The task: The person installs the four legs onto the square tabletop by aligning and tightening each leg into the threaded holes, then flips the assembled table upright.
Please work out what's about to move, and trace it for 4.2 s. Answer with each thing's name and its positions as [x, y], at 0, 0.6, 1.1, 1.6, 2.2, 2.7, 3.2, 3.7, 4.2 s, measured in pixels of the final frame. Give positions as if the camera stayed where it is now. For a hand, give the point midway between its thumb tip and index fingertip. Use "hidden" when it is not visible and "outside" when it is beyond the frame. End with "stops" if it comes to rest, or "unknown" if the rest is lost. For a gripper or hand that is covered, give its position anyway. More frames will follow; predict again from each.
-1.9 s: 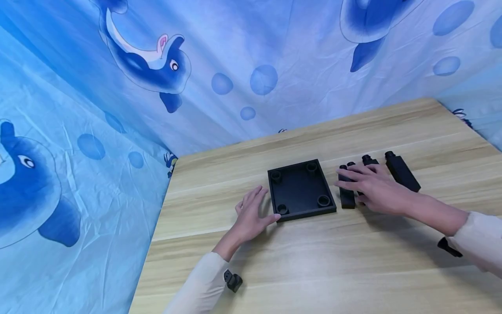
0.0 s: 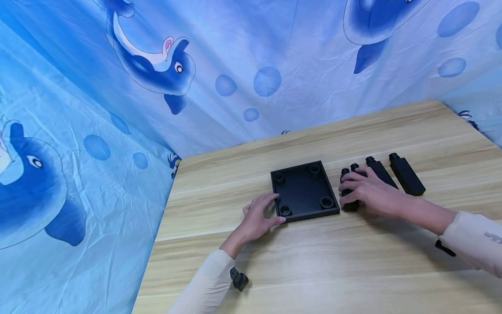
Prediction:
black square table leg: [348, 190] [349, 187] [346, 178] [341, 163] [329, 160] [315, 159] [295, 163] [281, 163] [278, 164]
right hand: [350, 201] [346, 188] [342, 180] [339, 165] [327, 157] [311, 153] [292, 155] [277, 153] [273, 156]

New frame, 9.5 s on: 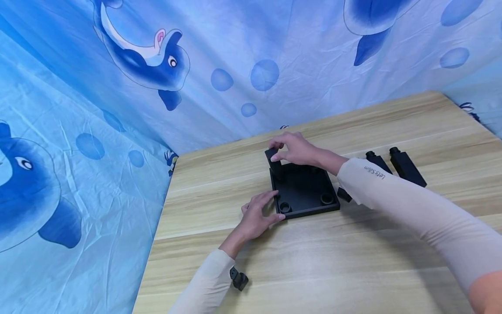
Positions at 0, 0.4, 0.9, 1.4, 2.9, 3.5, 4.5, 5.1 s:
right hand: [266, 155] [264, 153] [265, 154] [265, 154] [263, 156] [263, 157] [290, 144] [311, 149]

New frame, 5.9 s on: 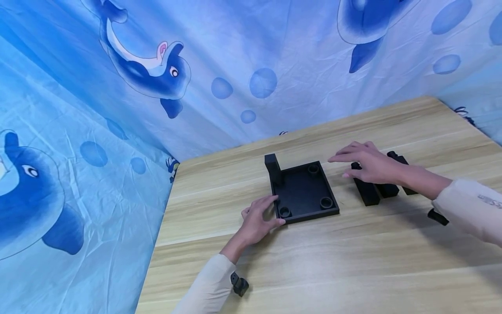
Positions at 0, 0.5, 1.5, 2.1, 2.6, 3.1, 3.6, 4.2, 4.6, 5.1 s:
black square table leg: [365, 186] [365, 186] [364, 185] [364, 186] [353, 179] [350, 174] [346, 166] [333, 157] [325, 153] [314, 155]
right hand: [334, 168] [347, 177] [372, 198] [366, 196] [350, 179] [348, 165] [343, 156] [330, 147] [321, 141] [310, 145]

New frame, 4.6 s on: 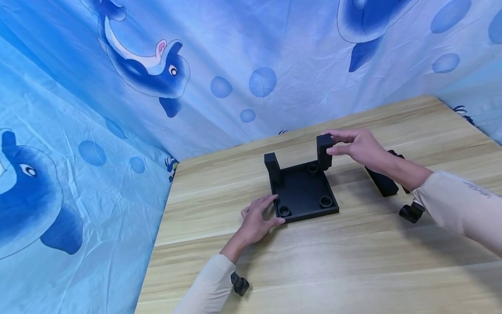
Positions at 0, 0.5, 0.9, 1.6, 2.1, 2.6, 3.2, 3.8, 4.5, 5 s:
black square table leg: [325, 152] [314, 154] stops
right hand: [321, 140] [310, 144] [308, 147] [304, 147] [300, 150] [300, 148] [300, 144] [303, 148] [305, 145] [303, 151]

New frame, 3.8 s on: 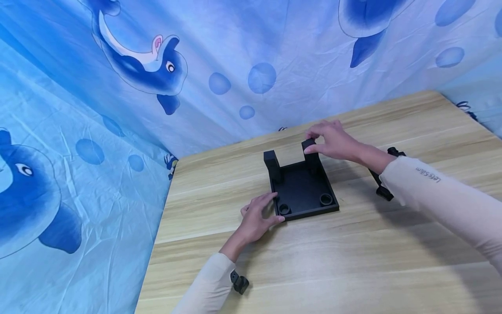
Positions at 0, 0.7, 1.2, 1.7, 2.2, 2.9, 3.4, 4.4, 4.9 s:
right hand: [303, 146] [305, 143] [304, 149] [304, 145] [303, 149] [307, 148] [307, 147] [306, 147] [315, 141]

